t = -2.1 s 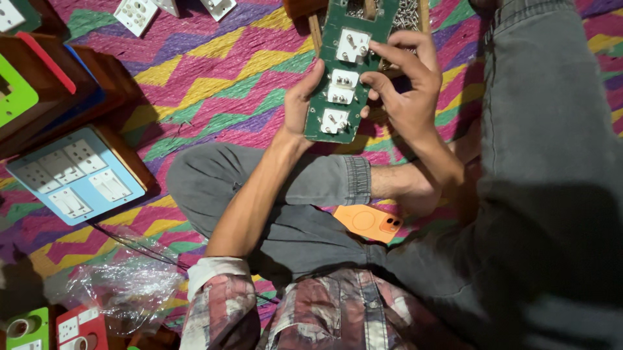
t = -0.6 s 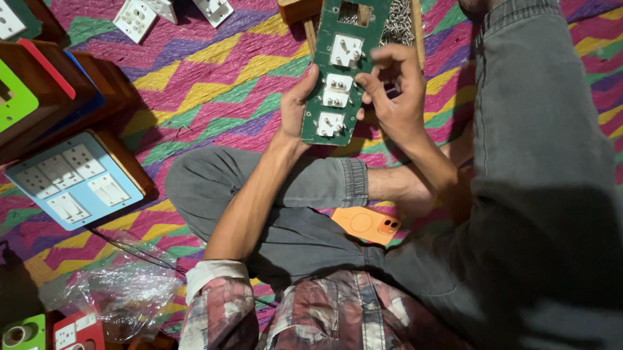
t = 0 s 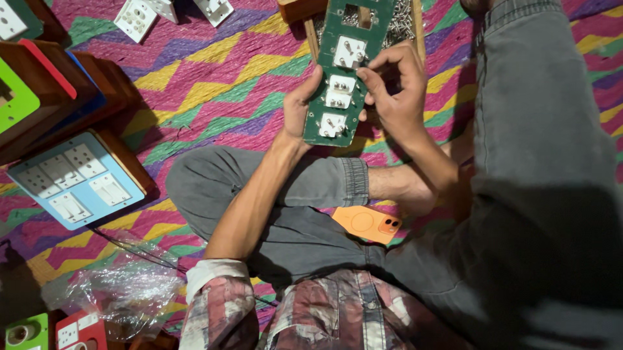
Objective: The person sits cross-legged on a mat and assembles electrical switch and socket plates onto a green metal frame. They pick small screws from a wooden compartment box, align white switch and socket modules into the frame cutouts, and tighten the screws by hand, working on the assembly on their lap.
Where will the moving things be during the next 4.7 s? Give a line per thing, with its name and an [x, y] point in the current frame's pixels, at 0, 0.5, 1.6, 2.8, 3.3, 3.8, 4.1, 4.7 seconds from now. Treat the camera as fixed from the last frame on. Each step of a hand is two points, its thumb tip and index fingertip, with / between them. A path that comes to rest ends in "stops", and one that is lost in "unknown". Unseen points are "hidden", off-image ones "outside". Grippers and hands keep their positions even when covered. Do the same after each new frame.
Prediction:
left hand: [316, 64]/[361, 71] [313, 66]/[358, 72] [351, 75]/[345, 59] [357, 79]/[347, 64] [356, 78]/[347, 63] [356, 78]/[346, 61] [358, 80]/[348, 63] [341, 75]/[332, 57]
right hand: [360, 69]/[374, 60] [358, 74]/[371, 73] [400, 51]/[402, 39] [403, 49]/[401, 41] [377, 81]/[381, 74] [368, 90]/[371, 82] [368, 90]/[371, 85] [354, 118]/[359, 106]

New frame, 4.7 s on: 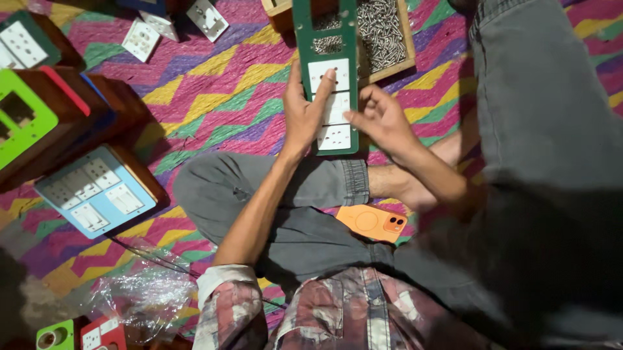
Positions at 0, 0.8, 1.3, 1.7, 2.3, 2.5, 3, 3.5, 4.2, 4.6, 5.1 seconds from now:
green switchboard frame with white sockets: [329, 74] [366, 215] [388, 263] outside [338, 243] [322, 174] [273, 122] [291, 115] [305, 118] [325, 116] [337, 129]
left hand: [332, 75]/[323, 58] [380, 263]/[372, 233] [376, 320]/[391, 318] outside [300, 270]/[318, 194] [279, 188]/[311, 129] [240, 145]/[293, 105] [259, 131]/[289, 102] [274, 132]/[305, 100] [298, 130]/[327, 107] [309, 145]/[334, 114]
right hand: [350, 116]/[354, 105] [421, 197]/[405, 192] [620, 284]/outside outside unknown

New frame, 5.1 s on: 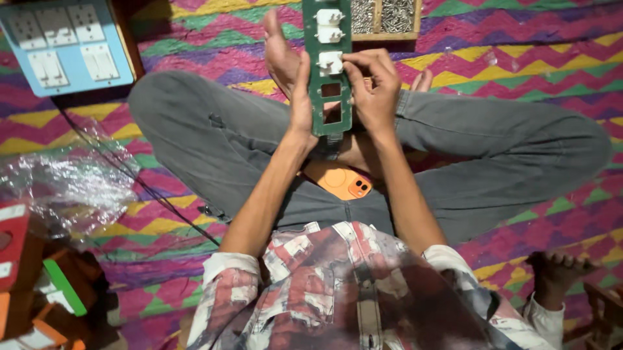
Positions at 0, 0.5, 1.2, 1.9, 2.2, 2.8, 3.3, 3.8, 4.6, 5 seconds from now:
green switchboard frame with white sockets: [330, 54] [320, 37] [340, 29] [318, 34] [319, 36] [312, 61] [324, 93] [334, 89] [304, 71] [303, 64]
left hand: [302, 55]/[330, 44] [294, 32]/[295, 18] [307, 29]/[352, 38] [287, 34]/[331, 32] [287, 38]/[330, 38] [282, 63]/[319, 43] [289, 100]/[339, 90] [300, 97]/[347, 86] [276, 81]/[321, 73] [276, 77]/[320, 70]
right hand: [346, 65]/[348, 56] [336, 50]/[337, 42] [352, 52]/[368, 31] [328, 50]/[343, 36] [331, 58]/[344, 46] [328, 90]/[338, 71] [346, 107]/[357, 90] [349, 108]/[360, 96] [324, 95]/[330, 78] [324, 90]/[326, 71]

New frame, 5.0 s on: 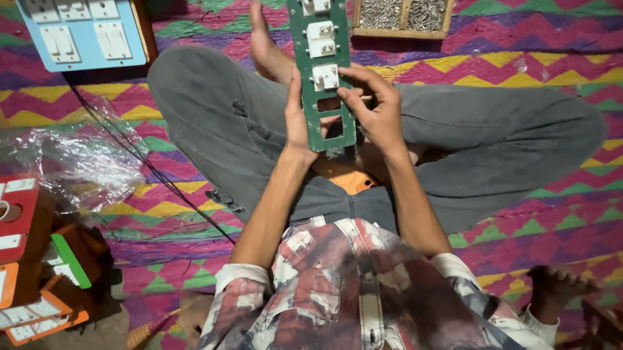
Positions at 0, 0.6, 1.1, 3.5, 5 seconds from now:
green switchboard frame with white sockets: [323, 62] [325, 29] [348, 41] [306, 73] [289, 89]
left hand: [293, 74]/[340, 69] [308, 59]/[323, 39] [334, 76]/[332, 55] [316, 73]/[328, 69] [314, 96]/[323, 86]
right hand: [342, 92]/[347, 72] [343, 115]/[349, 64] [442, 42]/[399, 50] unknown

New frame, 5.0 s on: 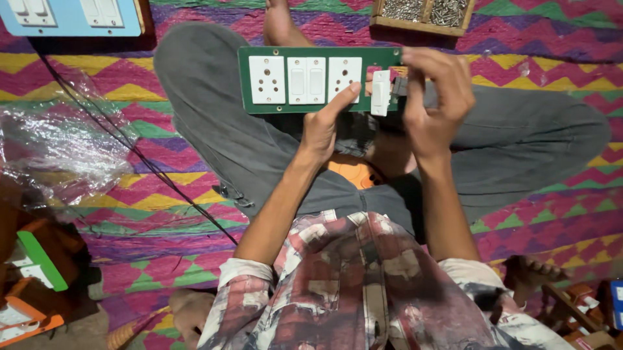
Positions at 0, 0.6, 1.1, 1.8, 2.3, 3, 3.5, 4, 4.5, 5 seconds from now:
green switchboard frame with white sockets: [326, 80] [331, 81] [329, 83] [330, 83] [327, 83] [333, 81] [343, 87] [342, 95] [332, 86] [337, 89]
white single switch module: [381, 92] [374, 76] [374, 79] [372, 80] [368, 81] [373, 79] [381, 87] [382, 97] [375, 83] [380, 81]
left hand: [354, 90]/[362, 80] [359, 92]/[359, 79] [366, 97]/[362, 84] [363, 98]/[359, 89] [363, 94]/[357, 95] [366, 95]/[360, 96] [375, 100]/[370, 101] [376, 111]/[371, 107] [369, 97]/[364, 99] [377, 97]/[376, 89]
right hand: [409, 71]/[406, 61] [385, 80]/[391, 70] [386, 81]/[394, 77] [381, 95]/[388, 79] [452, 7]/[465, 5] [432, 10]/[435, 3] outside unknown

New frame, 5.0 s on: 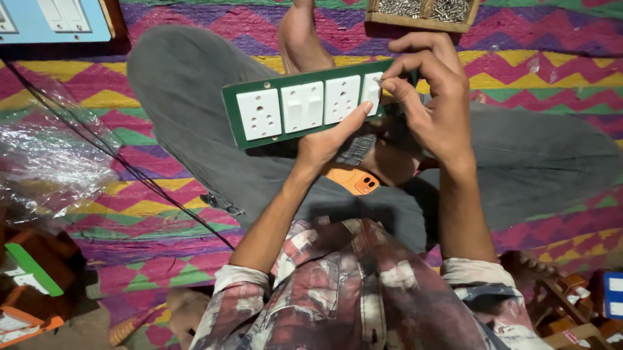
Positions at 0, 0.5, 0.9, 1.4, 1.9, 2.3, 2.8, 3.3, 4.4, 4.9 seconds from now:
green switchboard frame with white sockets: [323, 101] [334, 115] [348, 137] [359, 131] [378, 142] [309, 63] [314, 60] [321, 64] [332, 66] [336, 68]
white single switch module: [371, 93] [378, 109] [383, 143] [387, 135] [404, 142] [309, 30] [313, 28] [318, 29] [333, 37] [338, 39]
left hand: [367, 111]/[366, 101] [369, 126]/[372, 112] [370, 151]/[371, 136] [391, 196]/[399, 191] [380, 172]/[417, 127] [291, 72]/[323, 23] [284, 49]/[332, 23] [291, 49]/[335, 28] [305, 62]/[343, 46] [308, 60]/[345, 43]
right hand: [383, 83]/[393, 80] [389, 107]/[406, 89] [394, 137]/[414, 124] [436, 126]/[414, 131] [458, 119]/[428, 128] [413, 6]/outside outside [399, 3]/[403, 1] [365, 44]/[369, 35] [361, 44]/[366, 31]

